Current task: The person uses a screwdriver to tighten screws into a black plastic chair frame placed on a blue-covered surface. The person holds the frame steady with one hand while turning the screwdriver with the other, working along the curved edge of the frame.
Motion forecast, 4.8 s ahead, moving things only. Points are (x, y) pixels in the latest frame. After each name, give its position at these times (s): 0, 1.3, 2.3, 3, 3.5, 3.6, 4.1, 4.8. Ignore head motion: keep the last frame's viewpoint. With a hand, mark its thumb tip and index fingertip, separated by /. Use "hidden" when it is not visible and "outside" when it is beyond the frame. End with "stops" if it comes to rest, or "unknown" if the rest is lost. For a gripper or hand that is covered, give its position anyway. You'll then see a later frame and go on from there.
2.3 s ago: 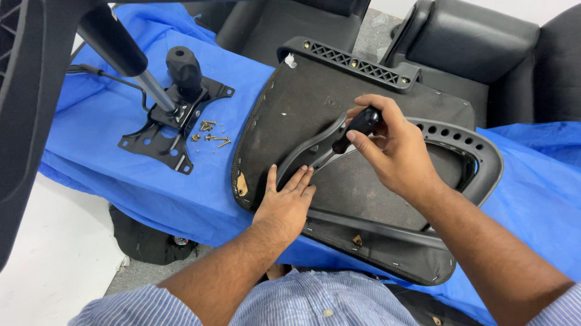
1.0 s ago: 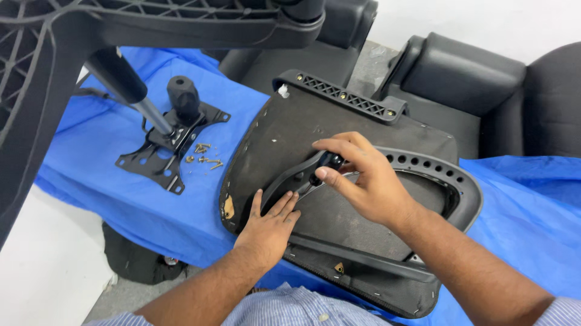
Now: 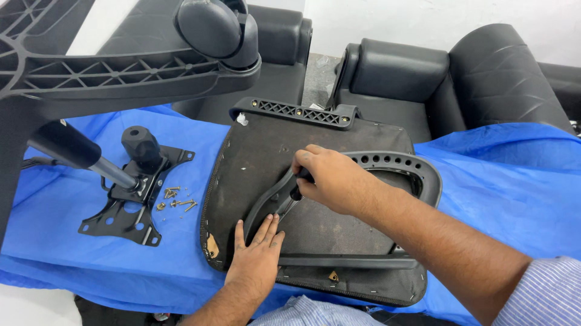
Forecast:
right hand: (300, 184)/(300, 173) (283, 196)/(283, 187) (292, 187)/(302, 170) (289, 186)/(291, 173) (292, 197)/(291, 184) (289, 194)/(290, 185) (291, 192)/(291, 182) (281, 196)/(287, 174)

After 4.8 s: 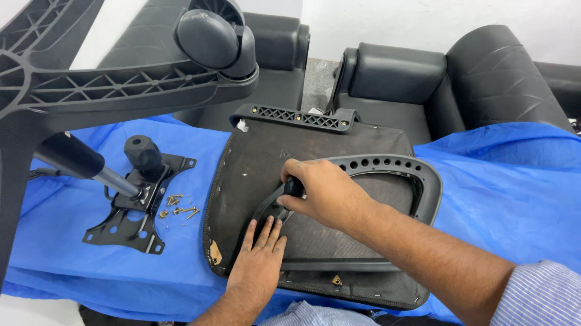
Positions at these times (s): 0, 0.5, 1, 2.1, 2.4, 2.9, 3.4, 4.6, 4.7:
right hand: (283, 201)/(289, 179) (289, 202)/(289, 188) (282, 191)/(295, 169) (282, 180)/(281, 163) (284, 184)/(288, 177) (297, 175)/(284, 165) (301, 168)/(282, 168) (297, 168)/(292, 172) (292, 172)/(288, 178)

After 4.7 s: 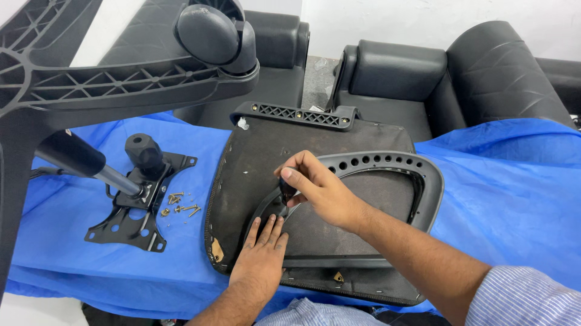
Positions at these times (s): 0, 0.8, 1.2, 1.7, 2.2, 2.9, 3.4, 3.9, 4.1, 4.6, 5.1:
right hand: (289, 169)/(286, 175) (292, 172)/(289, 175) (292, 170)/(278, 171) (285, 172)/(279, 176) (290, 167)/(274, 180) (288, 171)/(277, 176) (282, 171)/(292, 178) (294, 197)/(291, 186) (287, 195)/(286, 173) (281, 196)/(272, 167) (282, 184)/(269, 173)

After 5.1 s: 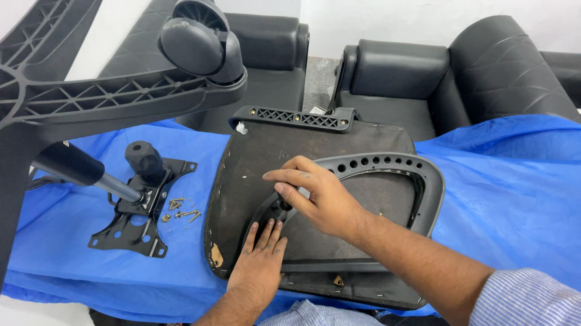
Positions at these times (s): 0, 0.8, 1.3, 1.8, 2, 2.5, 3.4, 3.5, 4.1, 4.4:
left hand: (275, 264)/(281, 235) (280, 272)/(282, 237) (281, 274)/(285, 237) (278, 275)/(290, 242) (278, 277)/(292, 251) (286, 284)/(298, 260) (271, 245)/(249, 224) (272, 243)/(247, 214) (288, 242)/(284, 233) (291, 241)/(281, 224)
right hand: (279, 190)/(267, 178) (275, 191)/(269, 177) (279, 190)/(269, 176) (288, 189)/(278, 176) (288, 191)/(278, 178) (283, 199)/(276, 177) (293, 201)/(286, 182) (289, 202)/(285, 185) (284, 207)/(279, 187) (287, 208)/(283, 190)

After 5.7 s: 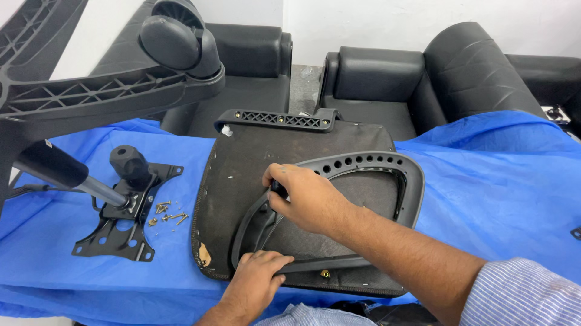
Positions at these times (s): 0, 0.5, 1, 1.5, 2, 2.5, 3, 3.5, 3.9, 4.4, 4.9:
black plastic loop armrest frame with round holes: (338, 164) (344, 174) (360, 176) stops
left hand: (283, 282)/(290, 258) (278, 276)/(291, 263) (277, 277)/(292, 263) (295, 279)/(289, 264) (290, 264)/(285, 264) (273, 254)/(269, 225) (277, 251)/(270, 223) (274, 255)/(271, 223) (274, 255)/(270, 222) (274, 254)/(270, 223) (274, 253)/(273, 225)
right hand: (271, 198)/(271, 185) (270, 205)/(268, 189) (280, 198)/(283, 186) (281, 199)/(281, 185) (284, 199)/(286, 187) (284, 198)/(289, 189) (283, 199)/(289, 190) (282, 205)/(282, 194) (279, 209)/(284, 199) (282, 200)/(271, 170) (286, 204)/(273, 182)

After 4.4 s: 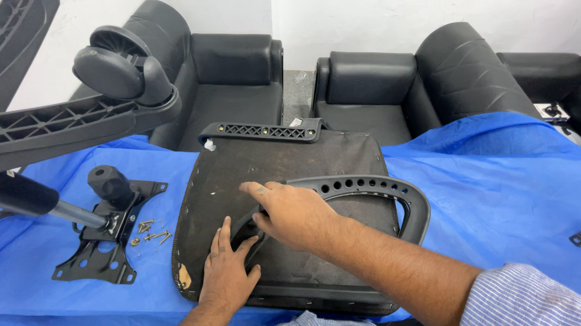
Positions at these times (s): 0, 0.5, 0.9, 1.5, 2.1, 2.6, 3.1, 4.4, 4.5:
left hand: (259, 271)/(254, 237) (258, 270)/(257, 240) (260, 269)/(255, 236) (258, 270)/(254, 236) (255, 273)/(254, 239) (250, 261)/(240, 211) (252, 257)/(251, 211) (270, 289)/(249, 206) (270, 290)/(249, 207)
right hand: (258, 218)/(248, 186) (263, 221)/(250, 199) (266, 227)/(264, 215) (267, 220)/(276, 203) (269, 225)/(268, 210) (262, 223)/(261, 210) (262, 224)/(261, 210) (265, 220)/(268, 206) (266, 222)/(266, 206)

